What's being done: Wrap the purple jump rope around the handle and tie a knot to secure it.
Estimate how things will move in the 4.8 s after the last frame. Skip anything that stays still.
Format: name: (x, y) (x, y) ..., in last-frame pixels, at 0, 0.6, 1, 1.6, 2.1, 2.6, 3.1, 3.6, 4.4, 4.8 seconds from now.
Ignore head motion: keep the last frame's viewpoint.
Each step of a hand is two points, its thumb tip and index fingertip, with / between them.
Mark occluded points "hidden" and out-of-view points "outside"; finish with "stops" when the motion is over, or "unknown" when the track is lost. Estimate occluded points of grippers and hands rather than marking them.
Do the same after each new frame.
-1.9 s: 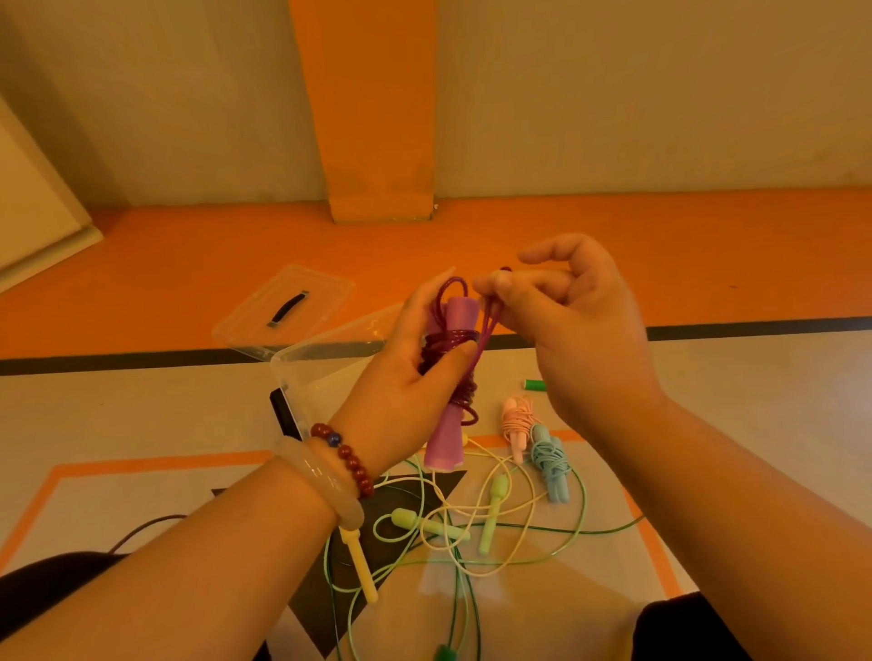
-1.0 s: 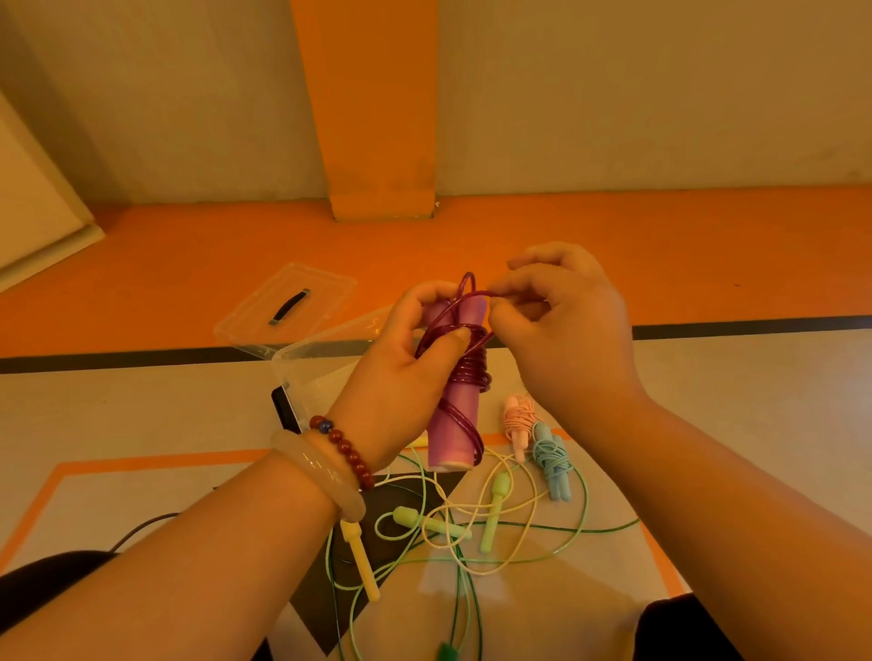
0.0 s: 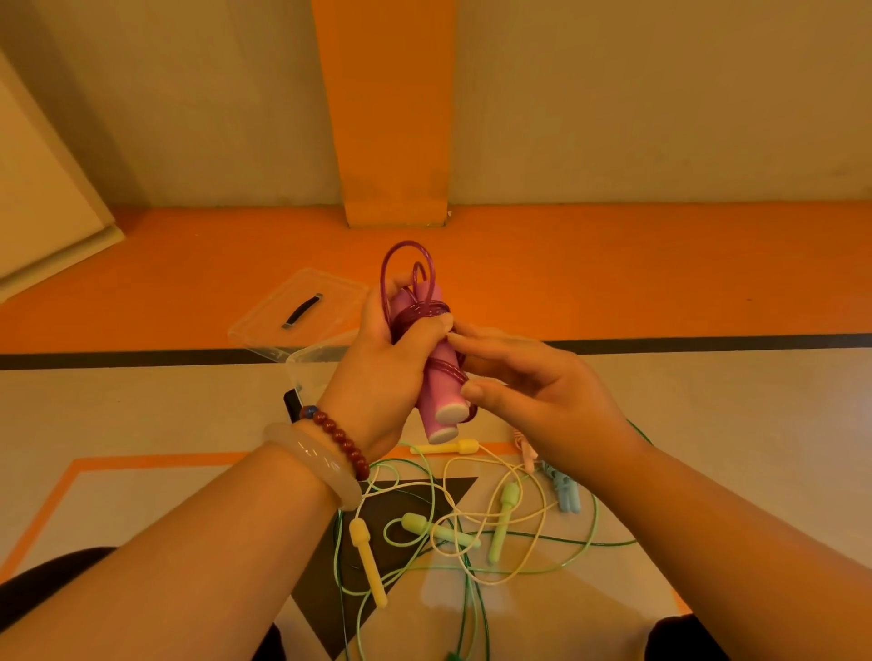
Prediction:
purple jump rope: (435, 348) (443, 343) (475, 384) (443, 354) (458, 348) (477, 380) (468, 407) (454, 393) (460, 411) (453, 428)
left hand: (443, 312)/(425, 269) (480, 330)/(448, 269) (519, 402)/(514, 320) (484, 368)/(467, 285) (500, 363)/(444, 257) (525, 419)/(524, 318) (482, 346)/(504, 329) (461, 319)/(480, 304) (474, 324)/(485, 340) (480, 341)/(486, 350)
right hand: (461, 389)/(448, 333) (464, 365)/(473, 352) (477, 310)/(488, 334) (523, 316)/(513, 299) (537, 303)/(522, 287) (520, 308)/(536, 305) (500, 314)/(514, 319) (497, 313)/(493, 291) (485, 323)/(481, 314) (480, 338)/(490, 326)

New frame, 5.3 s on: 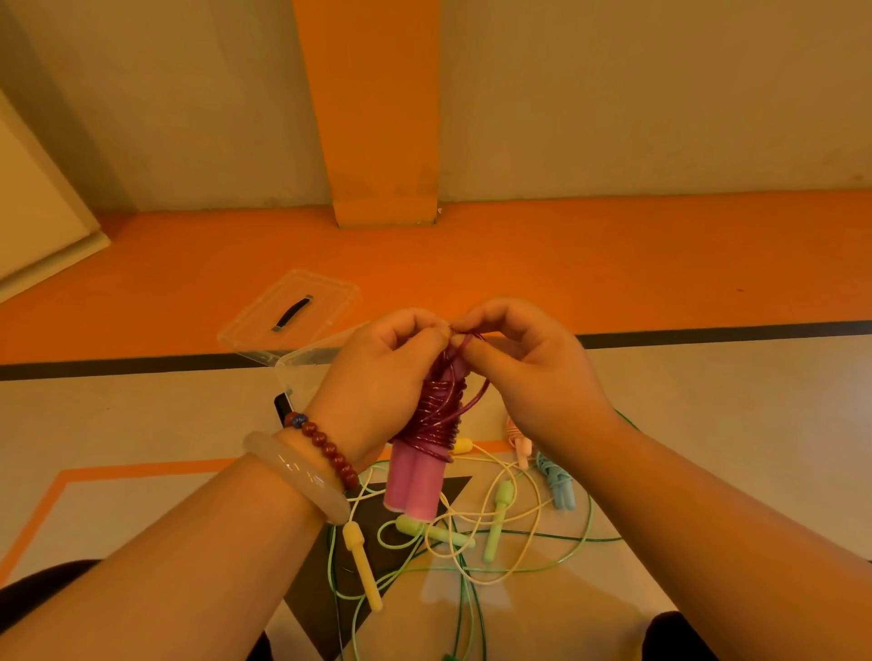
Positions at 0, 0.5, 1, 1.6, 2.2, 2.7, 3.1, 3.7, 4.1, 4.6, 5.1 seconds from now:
purple jump rope: (432, 423) (451, 413) (442, 422) (433, 475) (456, 462) (479, 486) (463, 456) (485, 485) (453, 416) (461, 402) (509, 484)
left hand: (447, 330)/(461, 338) (447, 321)/(461, 321) (485, 324)/(482, 325) (505, 417)/(502, 410) (505, 398)/(506, 371) (525, 434)/(510, 422) (504, 376)/(496, 396) (522, 425)/(523, 430) (453, 345)/(465, 358) (439, 372)/(440, 372) (443, 480)/(450, 437)
right hand: (455, 344)/(452, 328) (455, 319)/(478, 333) (473, 308)/(470, 343) (502, 347)/(519, 345) (498, 309)/(503, 338) (497, 348)/(496, 363) (489, 307)/(496, 344) (493, 341)/(506, 359) (494, 326)/(501, 307) (445, 446)/(465, 358) (504, 510)/(520, 467)

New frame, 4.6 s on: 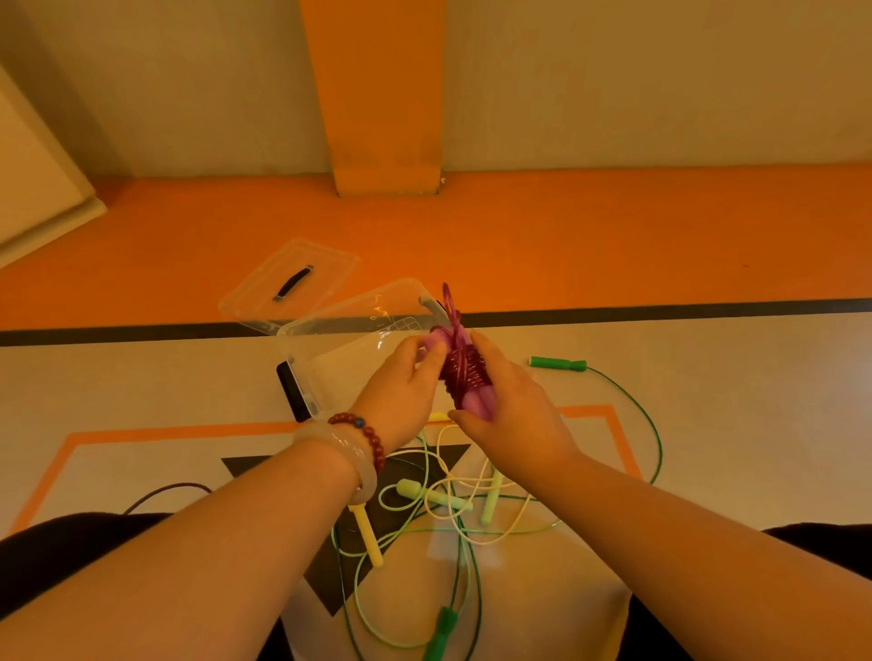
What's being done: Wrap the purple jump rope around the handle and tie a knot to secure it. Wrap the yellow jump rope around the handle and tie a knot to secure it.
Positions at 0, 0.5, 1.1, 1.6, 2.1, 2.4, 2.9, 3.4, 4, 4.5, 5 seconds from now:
purple jump rope: (462, 368) (507, 452) (490, 421) (493, 407) stops
yellow jump rope: (456, 484) (456, 484) (456, 484) (456, 484) (456, 484) (442, 469) (454, 430) (439, 366) (476, 272) (471, 303) (445, 338)
left hand: (441, 336)/(441, 338) (443, 444)/(450, 403) (435, 437)/(433, 407) (430, 441)/(425, 411) (409, 448)/(408, 416) (411, 441)/(408, 410) (419, 435)/(410, 407) (439, 384)/(442, 408) (447, 277)/(450, 303) (452, 336)/(450, 355) (400, 320)/(412, 346)
right hand: (446, 409)/(467, 323) (501, 474)/(518, 433) (485, 430)/(495, 396) (488, 436)/(489, 407) (458, 431)/(445, 398) (462, 435)/(459, 418) (455, 394)/(461, 392) (461, 315)/(458, 312) (528, 315)/(520, 344) (526, 275)/(510, 297) (483, 333)/(495, 278)

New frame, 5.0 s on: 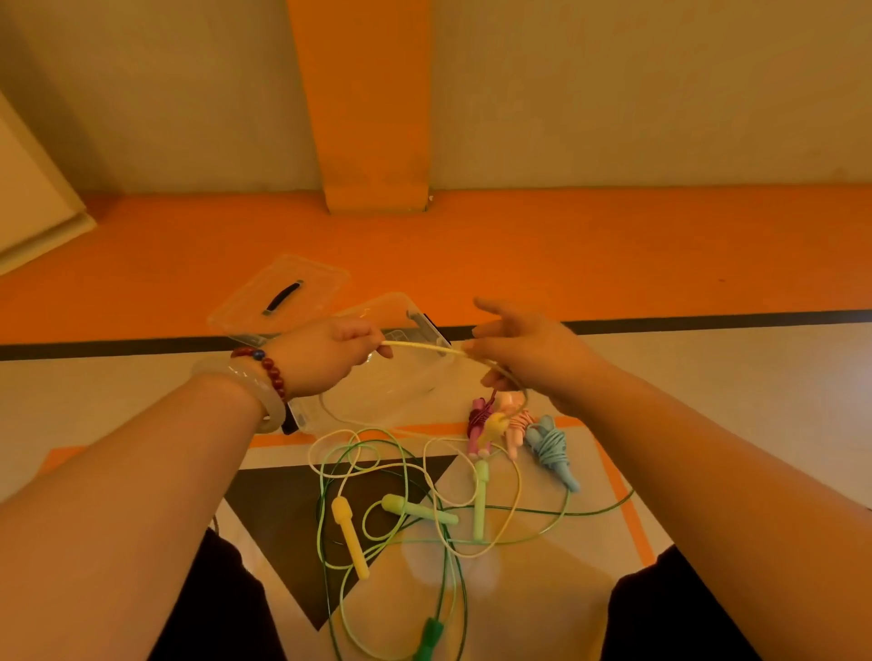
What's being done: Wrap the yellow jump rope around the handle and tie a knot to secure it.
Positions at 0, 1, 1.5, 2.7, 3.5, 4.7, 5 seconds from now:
yellow jump rope: (425, 346) (432, 366) (449, 341) (444, 318) (453, 372) (468, 400) (433, 428)
left hand: (383, 330)/(395, 355) (414, 347)/(424, 366) (424, 363)/(427, 380) (413, 337)/(417, 356) (445, 331)/(436, 360) (433, 404)/(435, 434) (429, 332)/(409, 367)
right hand: (461, 342)/(472, 291) (460, 342)/(443, 388) (497, 315)/(482, 350) (494, 323)/(470, 331) (450, 336)/(440, 362) (473, 312)/(461, 320) (426, 335)/(417, 369)

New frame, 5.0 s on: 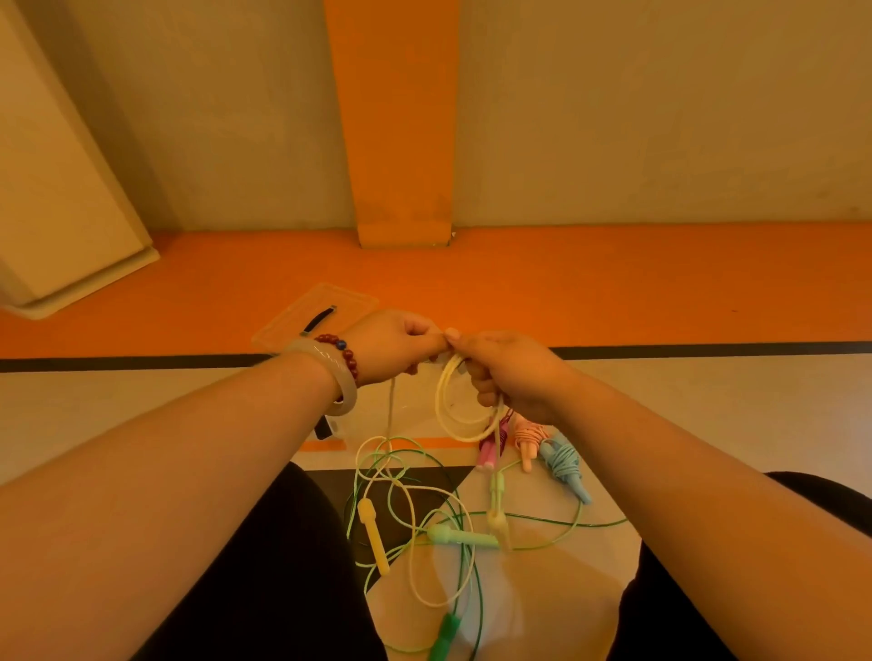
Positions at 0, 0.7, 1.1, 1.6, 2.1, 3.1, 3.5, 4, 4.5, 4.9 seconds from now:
yellow jump rope: (452, 393) (481, 353) (467, 383) (477, 339) (455, 393) (467, 355) (477, 345) (453, 367) (490, 333) (452, 363)
left hand: (450, 329)/(434, 356) (447, 369)/(446, 388) (469, 328)/(444, 352) (430, 402)/(432, 416) (453, 345)/(439, 360) (429, 363)/(422, 375) (422, 338)/(431, 357) (427, 353)/(421, 379) (396, 328)/(402, 354) (436, 354)/(431, 380)
right hand: (448, 331)/(440, 359) (486, 311)/(488, 325) (467, 319)/(463, 344) (471, 303)/(466, 307) (442, 328)/(448, 366) (445, 331)/(455, 343) (467, 327)/(479, 335) (428, 362)/(425, 362) (482, 313)/(477, 317) (430, 369)/(418, 332)

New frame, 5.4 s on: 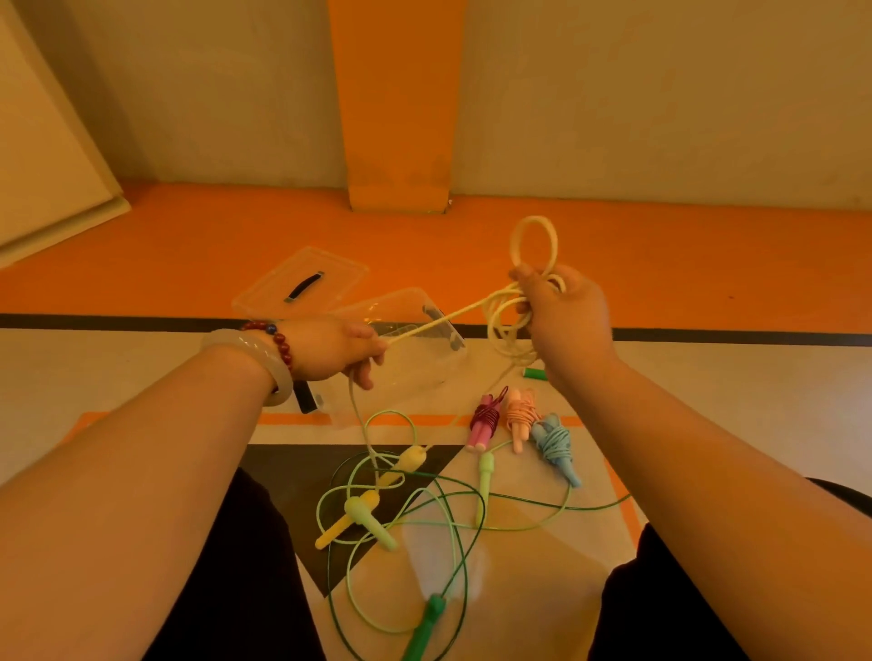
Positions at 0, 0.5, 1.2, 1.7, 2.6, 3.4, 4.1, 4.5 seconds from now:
yellow jump rope: (511, 307) (456, 359) (497, 320) (483, 318) (528, 279) (407, 374) (452, 394) (448, 383)
left hand: (387, 339)/(385, 365) (445, 311)/(439, 343) (426, 307)/(435, 334) (449, 338)/(464, 339) (446, 425)/(438, 419) (440, 308)/(432, 318) (410, 293)/(416, 313) (461, 327)/(469, 316)
right hand: (521, 267)/(510, 280) (429, 346)/(436, 355) (479, 303)/(472, 289) (461, 278)/(461, 292) (563, 215)/(547, 233) (449, 340)/(448, 340) (455, 328)/(441, 338) (473, 292)/(461, 309)

